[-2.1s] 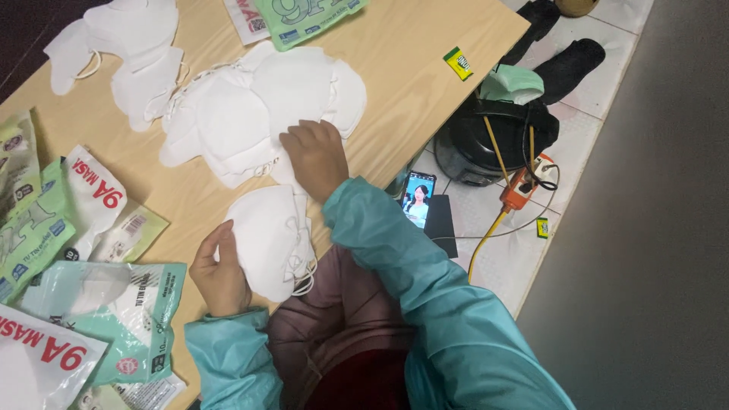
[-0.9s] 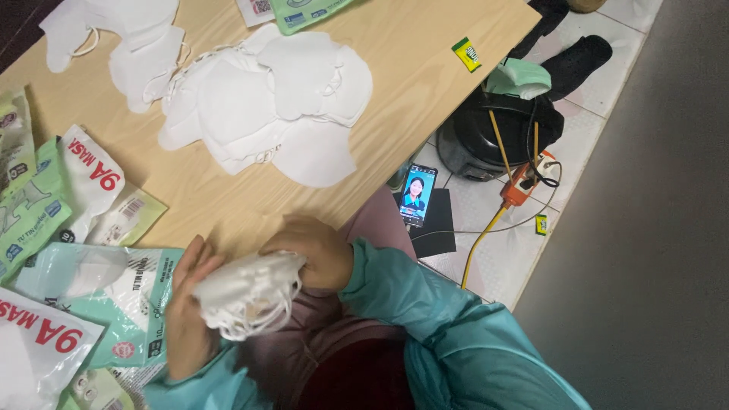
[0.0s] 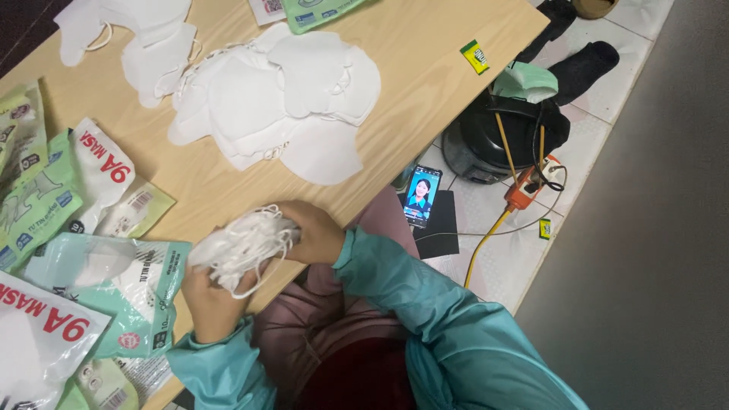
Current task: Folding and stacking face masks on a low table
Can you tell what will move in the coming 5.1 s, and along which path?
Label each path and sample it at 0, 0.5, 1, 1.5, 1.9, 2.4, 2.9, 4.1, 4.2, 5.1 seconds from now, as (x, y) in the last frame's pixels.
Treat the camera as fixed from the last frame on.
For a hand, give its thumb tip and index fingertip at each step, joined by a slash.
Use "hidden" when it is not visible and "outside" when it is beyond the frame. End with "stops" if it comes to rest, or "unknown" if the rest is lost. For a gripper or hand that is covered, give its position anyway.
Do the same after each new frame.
stack of white face masks: (244, 247) (245, 246) (242, 246) (224, 235) (230, 236) (239, 229) stops
left hand: (257, 272)/(220, 235) (263, 259)/(234, 236) (262, 249)/(241, 238) (262, 250)/(235, 238) (249, 240)/(204, 216) (224, 222)/(229, 209) stops
right hand: (260, 257)/(256, 213) (256, 250)/(260, 217) (260, 247)/(254, 207) (267, 241)/(272, 185) (266, 243)/(261, 217) (282, 233)/(273, 208) (288, 228)/(276, 209) (287, 231)/(282, 216) (287, 235)/(284, 217) (286, 234)/(275, 224)

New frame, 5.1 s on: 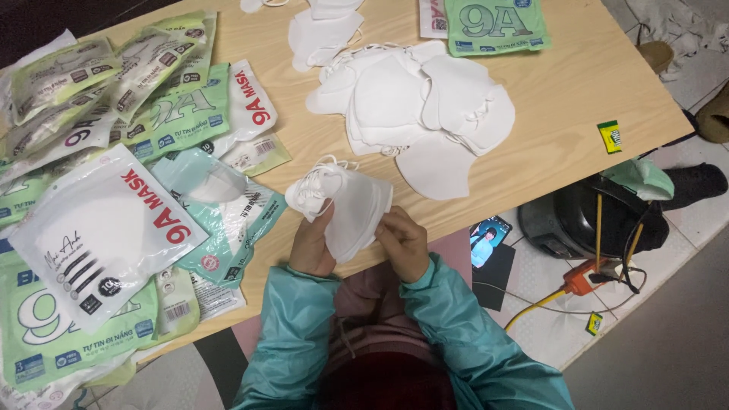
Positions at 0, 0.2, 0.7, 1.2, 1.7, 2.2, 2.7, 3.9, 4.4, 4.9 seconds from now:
right hand: (378, 226)/(371, 213) (374, 232)/(370, 215) (377, 230)/(370, 214) (374, 230)/(397, 193) (380, 227)/(373, 211) (378, 229)/(375, 209) (385, 227)/(391, 199) (383, 228)/(379, 208) (381, 226)/(379, 208) (388, 226)/(396, 193)

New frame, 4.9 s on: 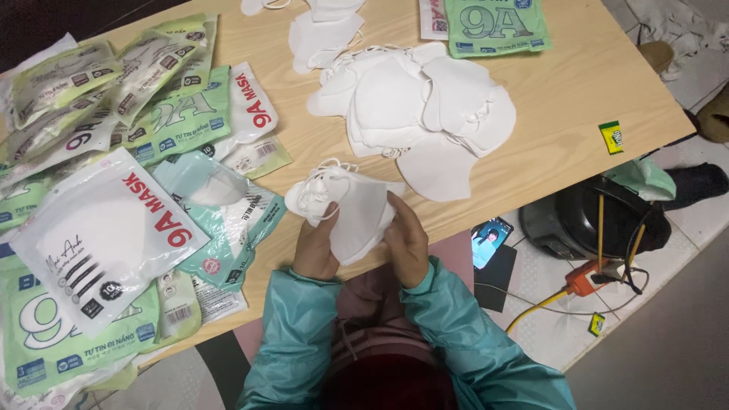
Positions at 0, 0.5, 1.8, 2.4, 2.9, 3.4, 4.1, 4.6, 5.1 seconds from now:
stack of white face masks: (345, 208) (340, 206) (343, 209) (333, 201) (217, 246) (364, 206) (445, 160) stops
green 9A mask bag: (496, 23) (496, 23) (500, 1) outside (345, 141) (347, 138) (333, 139) (324, 162) (319, 168)
left hand: (336, 199)/(339, 187) (357, 214)/(336, 186) (352, 218)/(339, 205) (347, 208)/(326, 192) (239, 246)/(191, 242) (351, 249)/(317, 213) (380, 174)/(376, 134) (351, 211)/(345, 193) (357, 199)/(352, 195)
right hand: (388, 227)/(396, 194) (373, 225)/(406, 180) (501, 72)/(506, 66) (478, 70)/(473, 43) (299, 229)/(282, 177) (376, 223)/(385, 199) (441, 183)/(457, 180) (438, 179)/(459, 170) (437, 176)/(457, 166)

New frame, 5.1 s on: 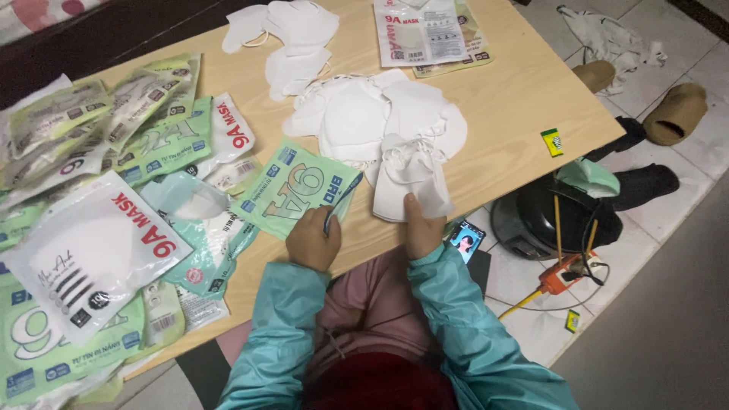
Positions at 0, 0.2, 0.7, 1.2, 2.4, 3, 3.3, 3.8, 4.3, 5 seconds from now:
stack of white face masks: (410, 178) (412, 182) (357, 216) (358, 221) hidden hidden hidden hidden hidden hidden
green 9A mask bag: (298, 190) (297, 195) (302, 187) (298, 190) (346, 209) (349, 264) (339, 280) (218, 242) (52, 165) (136, 169)
left hand: (335, 217)/(330, 213) (336, 214)/(332, 210) (334, 214)/(333, 207) (321, 211)/(323, 197) (377, 259)/(387, 234) (310, 270)/(313, 243) (308, 281)/(305, 263) (196, 283)/(165, 272) (49, 206)/(34, 165) (273, 229)/(264, 202)
right hand: (404, 191)/(422, 182) (408, 191)/(426, 180) (364, 222)/(372, 203) (376, 226)/(368, 193) (343, 221)/(343, 202) (373, 213)/(372, 198) (377, 218)/(375, 205) (393, 211)/(387, 209) (382, 230)/(382, 225) (399, 213)/(402, 192)

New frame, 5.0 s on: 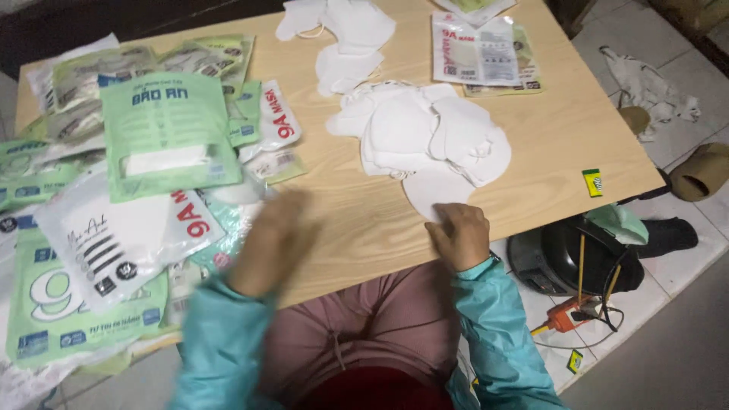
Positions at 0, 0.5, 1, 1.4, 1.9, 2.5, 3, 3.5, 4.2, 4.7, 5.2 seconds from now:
white face mask: (437, 194) (408, 210) (363, 229) (356, 232) (353, 230) (354, 232) hidden hidden hidden hidden hidden
white face mask: hidden hidden (467, 129) (453, 140) (420, 198) (399, 206) (363, 219) (370, 231) hidden hidden hidden
white face mask: hidden hidden hidden (458, 143) (424, 200) (439, 191) (439, 191) (425, 197) (370, 218) (365, 237) (367, 238)
left hand: (311, 224)/(305, 195) (381, 247)/(357, 208) (347, 221)/(336, 199) (339, 223)/(342, 204) (335, 222)/(339, 204) (342, 220)/(345, 208) (335, 213)/(337, 213) (340, 224)/(342, 208) (348, 213)/(343, 206) (333, 227)/(331, 212) (334, 227)/(332, 212)
right hand: (429, 226)/(435, 205) (423, 239)/(418, 227) (441, 180)/(444, 163) (450, 179)/(448, 169) (424, 203)/(442, 174) (415, 208)/(416, 199) (364, 245)/(366, 222) (418, 212)/(451, 185) (333, 260)/(332, 240) (412, 187)/(414, 173) (397, 156)/(397, 142)

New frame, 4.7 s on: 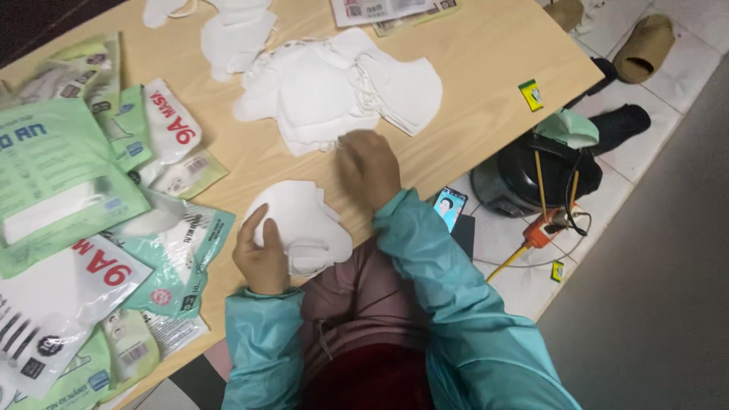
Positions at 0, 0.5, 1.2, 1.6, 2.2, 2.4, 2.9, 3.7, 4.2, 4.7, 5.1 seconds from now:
white face mask: (316, 93) (317, 90) (296, 211) (298, 220) (298, 223) (299, 224) (301, 224) (304, 224) (305, 225) hidden hidden
white face mask: hidden hidden (320, 102) (325, 107) (315, 109) (317, 108) (319, 108) (322, 108) (321, 109) (315, 194) (303, 218)
left hand: (270, 222)/(261, 208) (271, 222)/(262, 207) (272, 219)/(268, 207) (259, 222)/(248, 209) (261, 226)/(263, 213) (262, 225)/(265, 212) (265, 226)/(267, 212) (267, 226)/(269, 214) (268, 227)/(269, 213) (252, 225)/(267, 210) (267, 225)/(263, 218)
right hand: (339, 155)/(338, 140) (319, 125)/(315, 109) (295, 230)/(296, 225) (313, 148)/(296, 126) (310, 144)/(304, 142) (312, 141)/(304, 140) (322, 136)/(314, 130) (327, 140)/(319, 130) (328, 142)/(321, 132) (309, 202)/(308, 197) (301, 247)/(297, 235)

